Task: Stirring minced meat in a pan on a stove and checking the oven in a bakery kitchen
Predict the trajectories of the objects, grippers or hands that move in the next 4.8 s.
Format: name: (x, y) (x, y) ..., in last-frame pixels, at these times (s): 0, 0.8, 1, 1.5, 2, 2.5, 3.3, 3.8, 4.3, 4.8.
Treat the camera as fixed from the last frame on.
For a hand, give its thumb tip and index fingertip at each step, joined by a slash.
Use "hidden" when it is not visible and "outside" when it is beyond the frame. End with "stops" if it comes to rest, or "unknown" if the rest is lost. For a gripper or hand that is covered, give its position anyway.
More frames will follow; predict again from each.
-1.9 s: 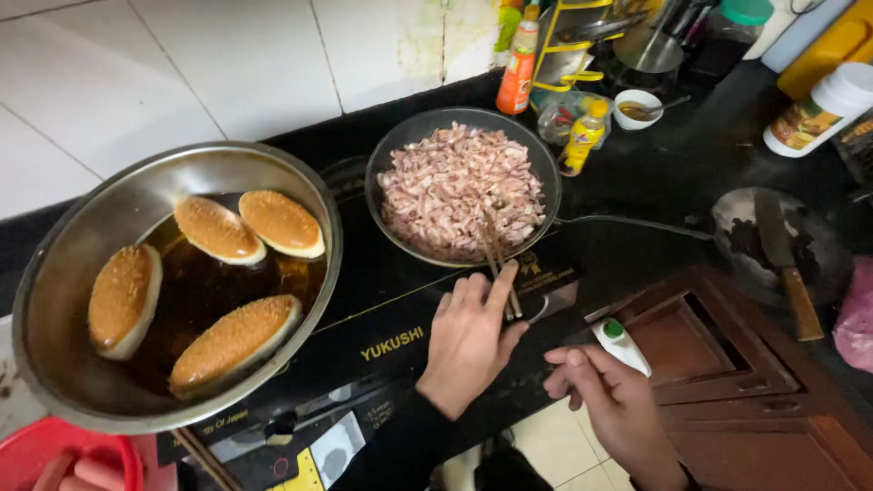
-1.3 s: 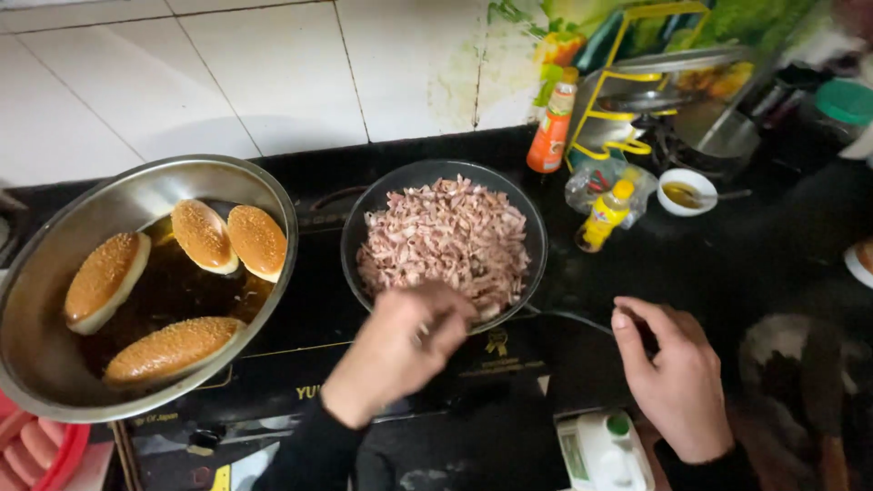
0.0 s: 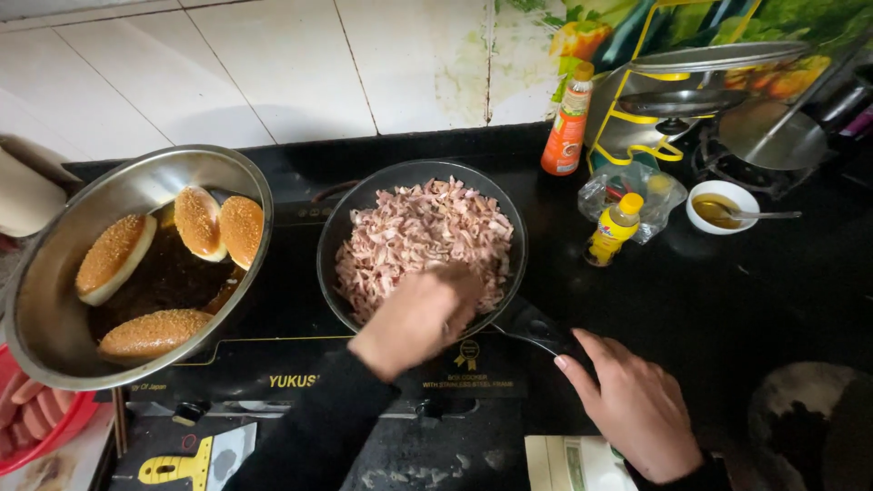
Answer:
pair of wooden chopsticks: (453, 307) (427, 273) (441, 308) (408, 202) (441, 290) (407, 208) (431, 216) (421, 296) (419, 247) (429, 334)
pink minced meat: (424, 245) (436, 253) (427, 248) (435, 263) (423, 250) (433, 267) (433, 268) (424, 248) (431, 262) (420, 245)
left hand: (459, 290)/(467, 317) (433, 280)/(441, 286) (458, 301)/(464, 320) (421, 185)/(404, 207) (467, 285)/(469, 302) (429, 194)/(424, 218) (462, 203)/(462, 220) (458, 296)/(464, 312) (422, 238)/(432, 249) (455, 324)/(463, 330)

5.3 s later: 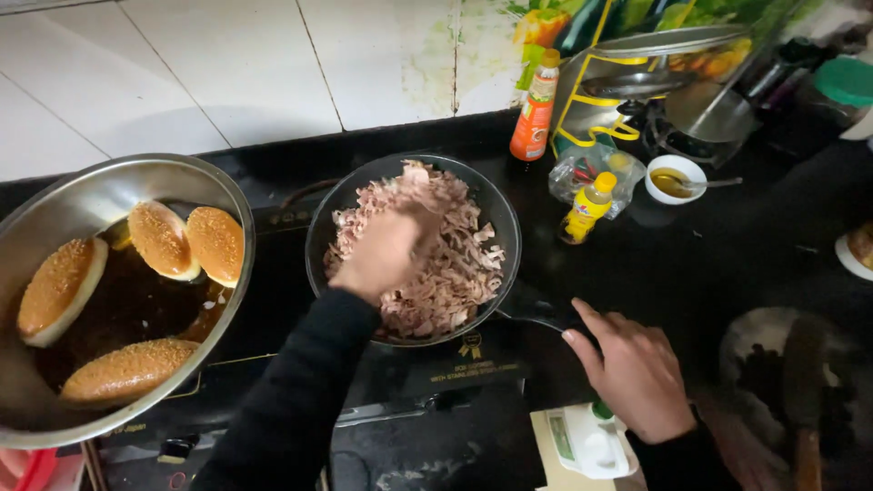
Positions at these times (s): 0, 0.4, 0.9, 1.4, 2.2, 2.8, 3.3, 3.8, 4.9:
pair of wooden chopsticks: (417, 245) (421, 324) (434, 270) (440, 260) (459, 268) (458, 276) (458, 270) (467, 287) (460, 276)
pink minced meat: (423, 255) (404, 241) (418, 237) (425, 241) stops
left hand: (423, 231)/(441, 233) (427, 322)/(432, 340) (410, 273)/(431, 277) (446, 265)/(444, 271) (449, 280)/(452, 288) (457, 290)/(460, 300) (445, 284)/(453, 291) (461, 296)/(457, 320) (444, 297)/(448, 304)

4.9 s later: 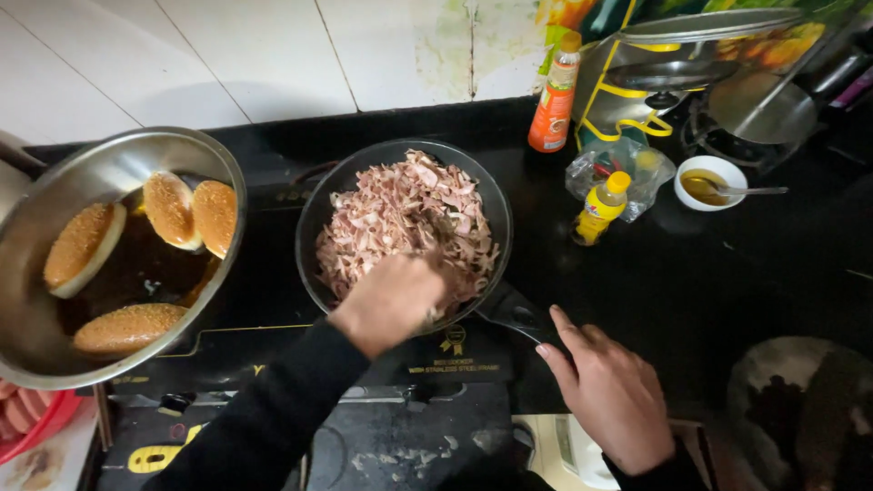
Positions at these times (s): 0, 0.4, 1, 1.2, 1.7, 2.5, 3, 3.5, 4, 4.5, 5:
pair of wooden chopsticks: (439, 273) (426, 258) (457, 281) (437, 252) (442, 275) (445, 257) (419, 248) (436, 267) (419, 268) (416, 284) (436, 298)
left hand: (419, 293)/(424, 300) (415, 287)/(415, 297) (456, 299)/(447, 320) (428, 265)/(428, 270) (446, 300)/(428, 322) (433, 272)/(434, 292) (413, 261)/(414, 262) (419, 284)/(421, 298) (412, 282)/(408, 299) (416, 294)/(409, 303) (424, 313)/(431, 312)

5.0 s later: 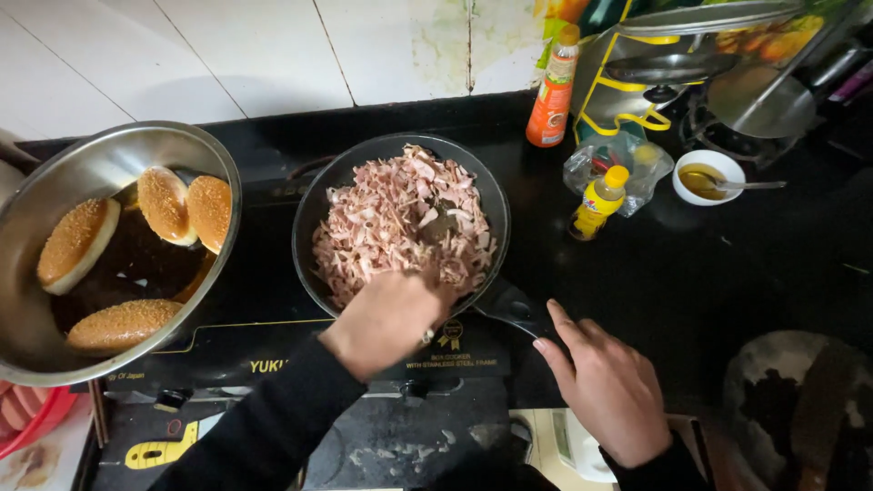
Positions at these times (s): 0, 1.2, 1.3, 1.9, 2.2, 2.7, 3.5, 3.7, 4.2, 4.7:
pair of wooden chopsticks: (434, 293) (417, 273) (419, 273) (432, 283) (425, 269) (424, 283) (429, 272) (442, 296) (433, 293) (414, 269)
left hand: (422, 308)/(429, 308) (412, 293)/(403, 297) (411, 286)/(411, 295) (428, 293)/(416, 323) (420, 278)/(418, 285) (412, 299)/(412, 317) (418, 300)/(419, 300) (436, 306)/(438, 318) (432, 309)/(420, 330) (397, 289)/(399, 301)

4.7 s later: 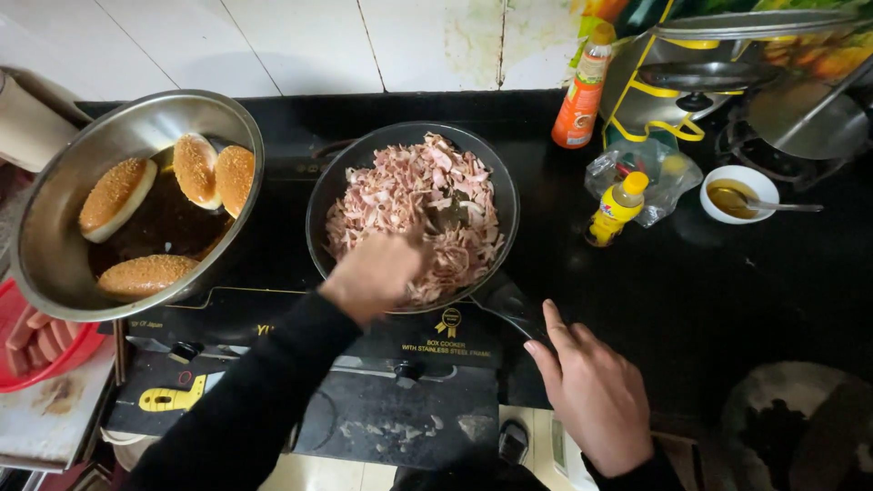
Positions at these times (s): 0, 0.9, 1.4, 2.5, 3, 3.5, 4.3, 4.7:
pair of wooden chopsticks: (416, 252) (403, 248) (398, 254) (427, 248) (424, 204) (439, 284) (375, 252) (375, 258)
left hand: (397, 270)/(398, 281) (414, 254)/(427, 257) (411, 257)/(419, 261) (431, 249)/(434, 273) (433, 190)/(448, 208) (447, 282)/(440, 308) (387, 259)/(390, 273) (390, 256)/(392, 270)

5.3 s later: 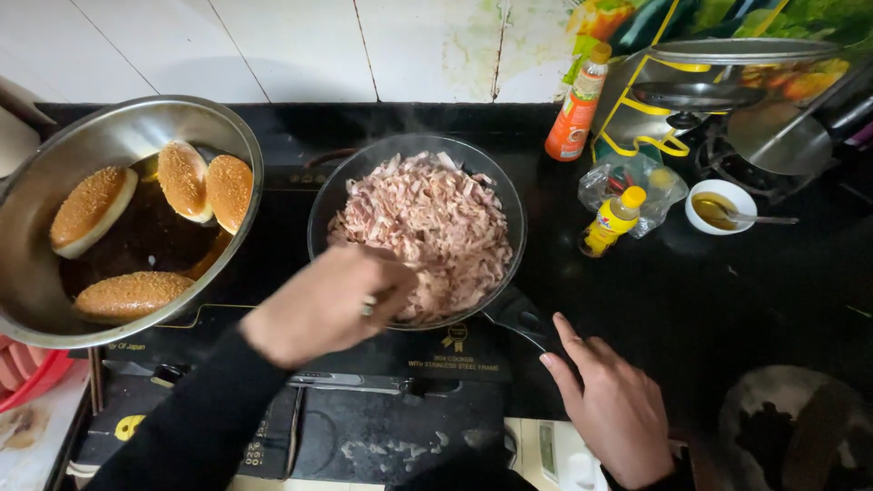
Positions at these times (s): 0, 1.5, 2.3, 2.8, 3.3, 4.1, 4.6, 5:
pair of wooden chopsticks: (382, 295) (372, 328) (379, 255) (372, 338) (387, 315) (373, 201) (400, 313) (388, 226)
left hand: (400, 299)/(395, 320) (380, 331)/(382, 350) (376, 252)/(391, 258) (398, 344)/(392, 372) (387, 303)/(399, 326) (391, 189)/(389, 212) (430, 315)/(416, 344) (408, 216)/(406, 241)

